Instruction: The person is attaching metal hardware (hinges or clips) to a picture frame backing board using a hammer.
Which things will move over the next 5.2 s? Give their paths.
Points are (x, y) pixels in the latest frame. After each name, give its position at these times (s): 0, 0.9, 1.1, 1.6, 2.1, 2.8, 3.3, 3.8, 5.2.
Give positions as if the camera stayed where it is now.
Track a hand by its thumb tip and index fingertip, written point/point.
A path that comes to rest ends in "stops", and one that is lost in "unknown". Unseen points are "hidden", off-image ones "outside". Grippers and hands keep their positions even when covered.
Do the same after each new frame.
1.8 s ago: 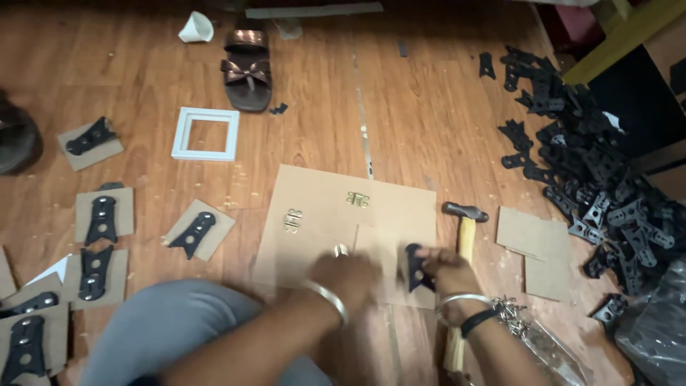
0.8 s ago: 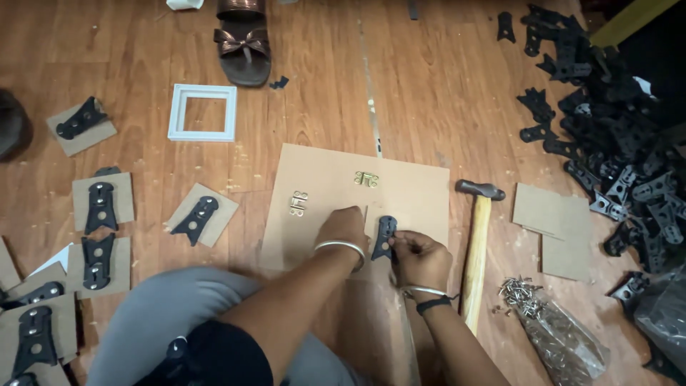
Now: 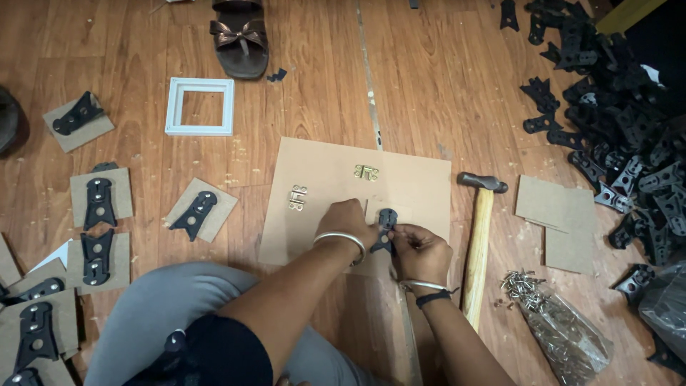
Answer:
wooden-handled hammer: (480, 236) (480, 236) (480, 236) (480, 236) (480, 236) (480, 236) (480, 236) (492, 242) (436, 232)
left hand: (377, 232)/(358, 222) (390, 237)/(363, 221) (390, 237)/(362, 223) (388, 237)/(366, 221) (384, 234)/(365, 220) (378, 228)/(363, 215) (387, 227)/(367, 216) (390, 230)/(369, 215) (385, 229)/(367, 212)
right hand: (395, 233)/(397, 229) (520, 296)/(519, 290) (499, 303)/(504, 298) (430, 234)/(428, 231) (396, 208)/(394, 211) (393, 205)/(394, 209) (401, 207)/(402, 209) (471, 275)/(477, 274) (438, 267)/(436, 273)

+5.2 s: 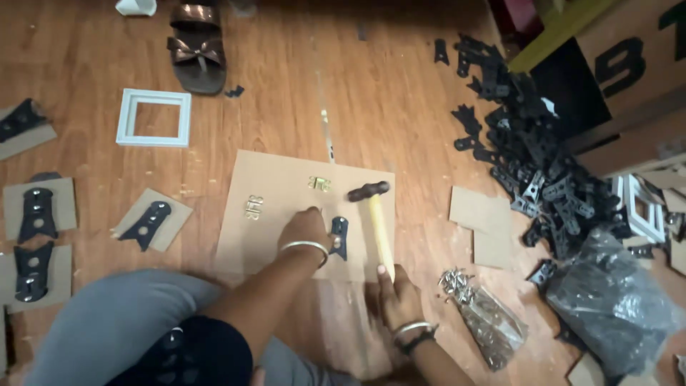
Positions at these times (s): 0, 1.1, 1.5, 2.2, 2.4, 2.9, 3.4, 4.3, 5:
wooden-handled hammer: (381, 236) (388, 220) (388, 220) (400, 253) (407, 258) (408, 243) (410, 257) (392, 228) (386, 221)
left hand: (334, 235)/(318, 220) (320, 220)/(324, 220) (319, 221)/(324, 220) (326, 236)/(319, 223) (328, 240)/(315, 224) (327, 242)/(308, 226) (325, 243)/(305, 231) (362, 258)/(348, 207) (354, 251)/(344, 208)
right hand: (383, 269)/(383, 275) (355, 223)/(353, 223) (351, 222)/(353, 225) (389, 266)/(399, 269) (403, 286)/(414, 273) (416, 284)/(430, 274) (408, 288)/(420, 282) (366, 269)/(383, 273) (363, 262)/(383, 269)

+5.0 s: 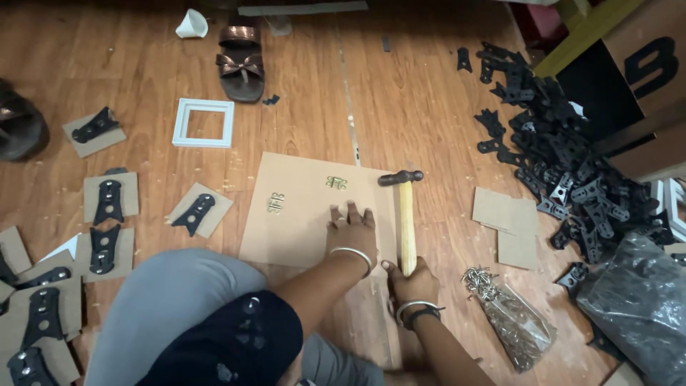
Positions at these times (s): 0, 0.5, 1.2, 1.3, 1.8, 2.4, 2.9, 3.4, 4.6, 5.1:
wooden-handled hammer: (406, 223) (402, 224) (390, 237) (390, 233) (402, 217) (388, 246) (415, 241) stops
black plastic frame stand: hidden (352, 216) hidden hidden hidden hidden hidden hidden hidden (82, 312)
small brown backing board: (359, 227) (359, 226) (347, 216) (345, 219) (350, 218) (347, 220) hidden hidden hidden (71, 312)
small brown backing board: (517, 250) (517, 250) (517, 250) (517, 250) (517, 250) (517, 250) (517, 250) hidden (368, 220) (368, 223)
left hand: (376, 253)/(366, 212) (380, 245)/(378, 211) (349, 241)/(325, 204) (350, 240)/(326, 203) (348, 242)/(326, 204) (345, 243)/(326, 204) (215, 231)/(207, 218) (233, 238)/(199, 222) (352, 236)/(352, 202) (375, 240)/(379, 205)
right hand: (384, 263)/(403, 271) (384, 263)/(404, 266) (409, 277)/(422, 270) (412, 276)/(423, 271) (421, 268)/(431, 258) (416, 284)/(429, 277) (470, 251)/(482, 255) (447, 233)/(492, 244) (550, 239)/(557, 247) (505, 238)/(506, 240)

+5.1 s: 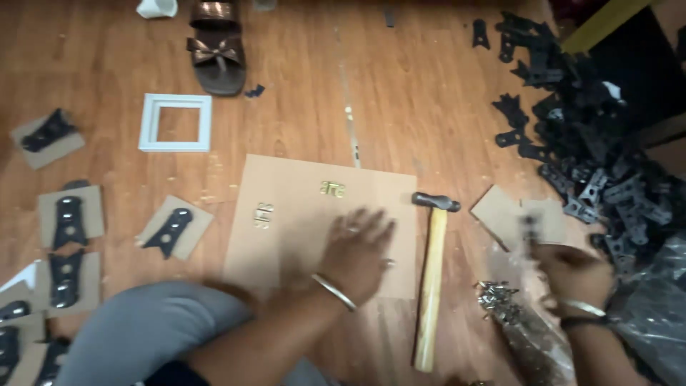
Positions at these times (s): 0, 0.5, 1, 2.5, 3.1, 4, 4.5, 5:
black plastic frame stand: (532, 234) (377, 252) (368, 244) (361, 244) stops
small brown backing board: (375, 244) (368, 232) (363, 238) (364, 237) (363, 237) stops
left hand: (383, 264)/(388, 223) (383, 251)/(378, 250) (347, 234)/(342, 232) (355, 247)/(338, 230) (352, 246)/(349, 229) (353, 244)/(352, 233) (351, 245)/(350, 228) (345, 241)/(349, 234)
right hand: (535, 255)/(537, 257) (393, 263)/(391, 262) (380, 252)/(382, 251) (427, 236)/(420, 236) (376, 262)/(378, 260) (381, 236)/(387, 234) (369, 220)/(371, 218) (368, 217)/(369, 219)

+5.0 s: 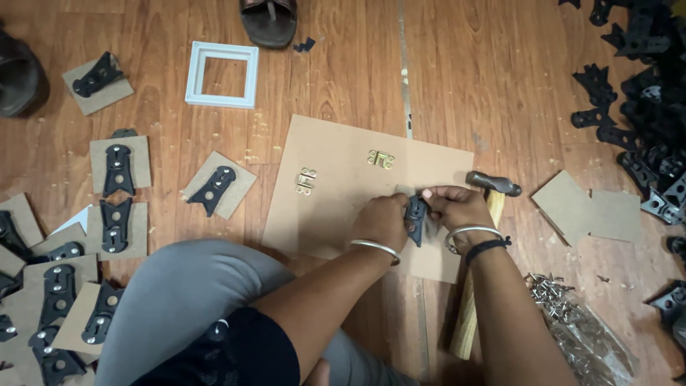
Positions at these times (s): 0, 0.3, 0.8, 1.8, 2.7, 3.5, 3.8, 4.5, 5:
wooden-handled hammer: (493, 214) (493, 214) (493, 214) (493, 214) (493, 214) (494, 246) (495, 247) (505, 263) (476, 268)
black plastic frame stand: (415, 219) (413, 219) (412, 218) (412, 219) (413, 221) (421, 229) (421, 229) (421, 228) (417, 232)
small brown backing board: (415, 211) (413, 212) (412, 210) (413, 212) (417, 218) (425, 227) (424, 227) (421, 225) (418, 227)
left hand: (400, 217)/(404, 210) (403, 218)/(403, 209) (401, 215)/(401, 207) (396, 214)/(398, 210) (404, 223)/(403, 215) (416, 237)/(414, 205) (416, 239)/(413, 207) (415, 237)/(412, 203) (415, 237)/(392, 180)
right hand: (424, 194)/(424, 196) (423, 196)/(423, 198) (420, 194)/(421, 197) (416, 193)/(422, 195) (416, 192)/(427, 196) (479, 297)/(485, 281) (476, 293)/(483, 280) (495, 316)/(516, 307) (483, 323)/(495, 308)

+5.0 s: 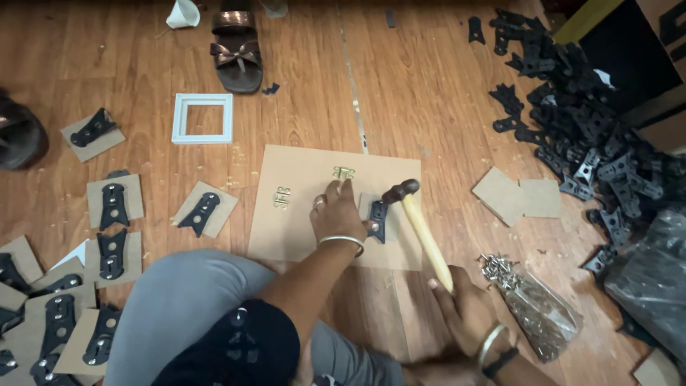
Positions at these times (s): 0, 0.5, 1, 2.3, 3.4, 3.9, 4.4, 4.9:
wooden-handled hammer: (424, 238) (432, 212) (433, 227) (427, 220) (427, 220) (446, 244) (442, 224) (468, 240)
left hand: (375, 225)/(349, 181) (371, 227)/(340, 179) (378, 226)/(352, 181) (364, 211)/(360, 201) (378, 226)/(360, 203) (374, 228)/(351, 204) stops
right hand: (437, 283)/(447, 271) (436, 257)/(449, 249) (425, 246)/(431, 262) (402, 211)/(401, 211) (410, 213)/(420, 211) (455, 291)/(470, 277) (450, 276)/(460, 255) (450, 270)/(457, 265)

